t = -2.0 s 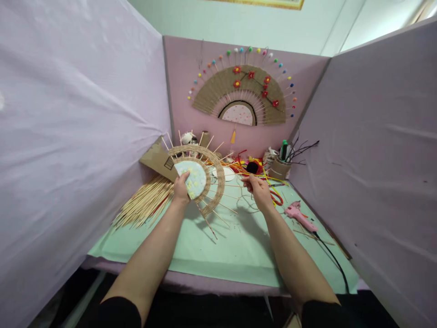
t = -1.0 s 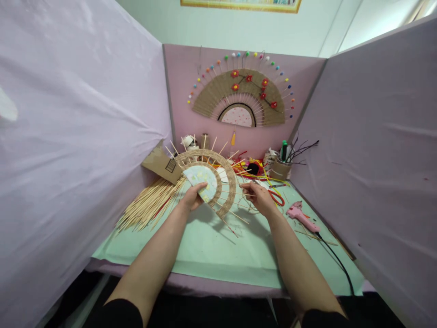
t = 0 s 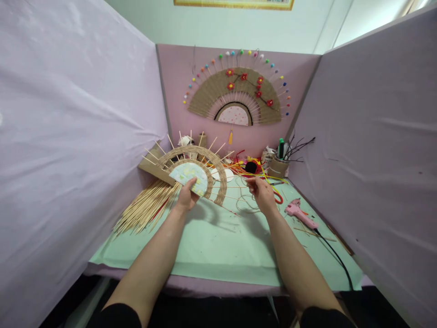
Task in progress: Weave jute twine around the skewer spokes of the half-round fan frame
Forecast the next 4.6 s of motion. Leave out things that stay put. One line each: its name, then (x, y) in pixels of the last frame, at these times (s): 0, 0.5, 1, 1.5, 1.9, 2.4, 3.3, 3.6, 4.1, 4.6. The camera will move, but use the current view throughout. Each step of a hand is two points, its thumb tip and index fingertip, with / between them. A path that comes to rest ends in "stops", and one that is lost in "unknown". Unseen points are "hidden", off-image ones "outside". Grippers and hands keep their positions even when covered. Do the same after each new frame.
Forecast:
half-round woven fan frame with skewer spokes: (195, 168) (196, 168) (192, 167) (186, 165) (185, 166) (186, 167) (188, 169) (192, 170) (194, 171) (198, 173)
strand of jute twine: (242, 189) (237, 196) (238, 197) (239, 196) (238, 197) (232, 199) (235, 201) (235, 203) (238, 200) (240, 195)
right hand: (255, 177)/(247, 181) (236, 193)/(232, 189) (240, 189)/(236, 187) (240, 187)/(239, 189) (243, 189)/(238, 188) (229, 193)/(226, 193) (233, 192)/(233, 197) (232, 194)/(232, 198) (238, 189)/(239, 193) (247, 185)/(247, 186)

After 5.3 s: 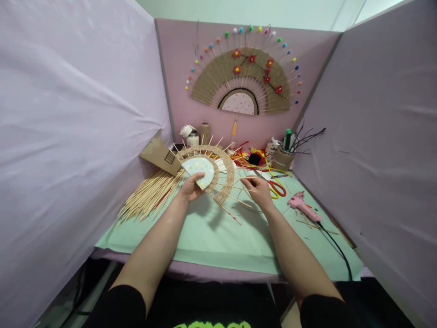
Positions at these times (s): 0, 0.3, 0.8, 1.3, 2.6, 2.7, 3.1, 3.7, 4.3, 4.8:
half-round woven fan frame with skewer spokes: (206, 165) (209, 167) (208, 169) (216, 176) (214, 178) (214, 179) (219, 184) (220, 181) (221, 187) (224, 190)
strand of jute twine: (241, 188) (243, 187) (244, 185) (247, 186) (251, 183) (251, 182) (248, 186) (250, 181) (254, 180) (254, 183)
left hand: (205, 175)/(208, 167) (206, 177)/(210, 169) (205, 180)/(209, 172) (208, 186)/(215, 179) (205, 182)/(210, 175) (204, 183)/(210, 177) (208, 188)/(214, 182) (211, 179)/(210, 169) (214, 184)/(215, 179) (215, 188)/(218, 180)
right hand: (242, 180)/(242, 183) (245, 178)/(248, 183) (254, 175)/(254, 176) (249, 177)/(248, 180) (259, 173)/(259, 175) (260, 172)/(260, 174) (248, 180)/(248, 184) (252, 175)/(252, 180) (263, 172)/(262, 173) (255, 176)/(255, 180)

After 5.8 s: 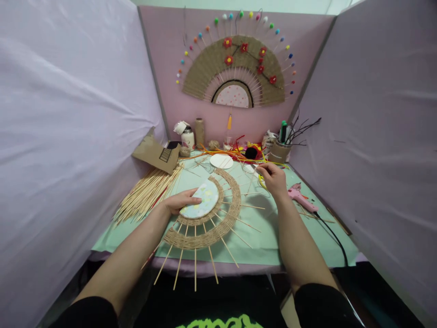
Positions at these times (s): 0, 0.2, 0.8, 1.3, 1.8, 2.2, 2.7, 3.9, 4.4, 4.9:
half-round woven fan frame with skewer spokes: (211, 205) (212, 204) (213, 211) (213, 212) (215, 216) (216, 219) (218, 221) (225, 226) stops
strand of jute twine: (251, 177) (250, 175) (241, 180) (248, 175) (251, 176) (247, 177) (239, 178) (243, 175) (245, 175) (249, 171)
left hand: (202, 201)/(208, 193) (202, 201)/(209, 192) (203, 207)/(212, 195) (204, 208)/(213, 198) (205, 212)/(215, 201) (205, 215)/(217, 202) (208, 217)/(220, 204) (245, 176)/(243, 176) stops
right hand: (257, 167)/(257, 170) (258, 166)/(258, 171) (239, 177)/(243, 182) (248, 171)/(252, 176) (256, 167)/(256, 169) (245, 172)/(248, 177) (236, 175)/(239, 183) (244, 171)/(248, 175) (244, 172)/(248, 176) (253, 167)/(251, 167)

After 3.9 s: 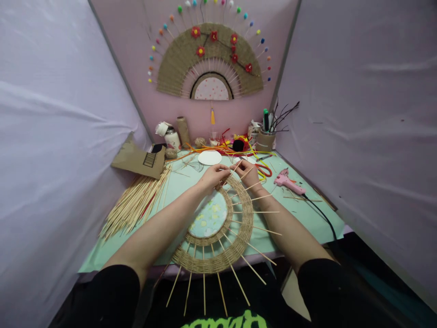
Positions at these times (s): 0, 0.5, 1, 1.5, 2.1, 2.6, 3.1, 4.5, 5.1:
half-round woven fan frame with skewer spokes: (218, 223) (217, 224) (218, 224) (220, 225) (212, 220) (207, 224) stops
strand of jute twine: (230, 169) (231, 169) (235, 165) (235, 166) (227, 171) (221, 176) (218, 177) (217, 176) (221, 177)
left hand: (231, 171)/(229, 171) (233, 171)/(230, 172) (231, 173)/(229, 172) (233, 174)/(231, 173) (221, 171)/(221, 168) (213, 179)/(213, 174) (208, 175)/(207, 176) stops
right hand: (231, 166)/(235, 169) (231, 166)/(235, 170) (239, 160)/(237, 160) (236, 161)/(235, 162) (230, 171)/(232, 173) (226, 176)/(227, 179) (224, 177)/(227, 180) (237, 156)/(224, 164) (228, 175)/(229, 176)

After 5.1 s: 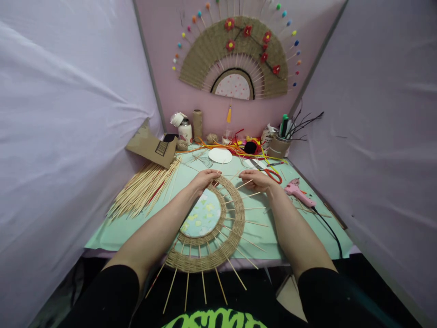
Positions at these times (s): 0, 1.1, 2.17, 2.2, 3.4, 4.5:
half-round woven fan frame with skewer spokes: (212, 220) (210, 220) (207, 221) (207, 221) (209, 211) (210, 187)
strand of jute twine: (232, 176) (235, 187) (232, 179) (232, 178) (236, 181) (242, 167)
left hand: (222, 174)/(221, 174) (216, 171)/(218, 171) (218, 174)/(211, 174) (218, 174)/(211, 174) (207, 172)/(211, 173) (205, 172)/(204, 169)
right hand: (240, 175)/(240, 176) (240, 193)/(240, 195) (243, 181)/(242, 183) (244, 179)/(242, 181) (238, 177)/(237, 182) (248, 165)/(247, 169)

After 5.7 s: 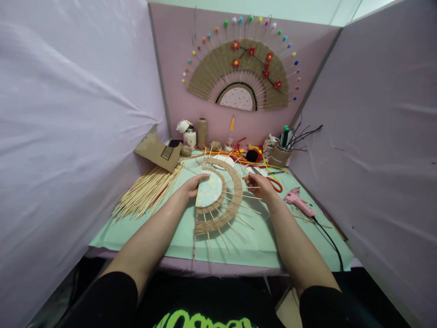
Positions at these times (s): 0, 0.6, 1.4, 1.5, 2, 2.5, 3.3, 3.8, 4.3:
half-round woven fan frame with skewer spokes: (219, 192) (216, 187) (213, 179) (214, 180) (215, 180) (219, 180) (210, 169) (211, 168) (215, 170)
left hand: (210, 177)/(215, 178) (208, 178)/(213, 174) (202, 171)/(207, 168) (203, 172)/(208, 169) (205, 173)/(209, 170) (208, 175)/(213, 172) (202, 170)/(203, 163) (203, 169)/(206, 164) (209, 177)/(212, 171)
right hand: (248, 172)/(245, 178) (252, 171)/(248, 179) (254, 168)/(241, 178) (251, 170)/(240, 180) (248, 172)/(241, 182) (249, 171)/(247, 182) (259, 167)/(251, 172) (249, 172)/(243, 179) (247, 174)/(246, 180)

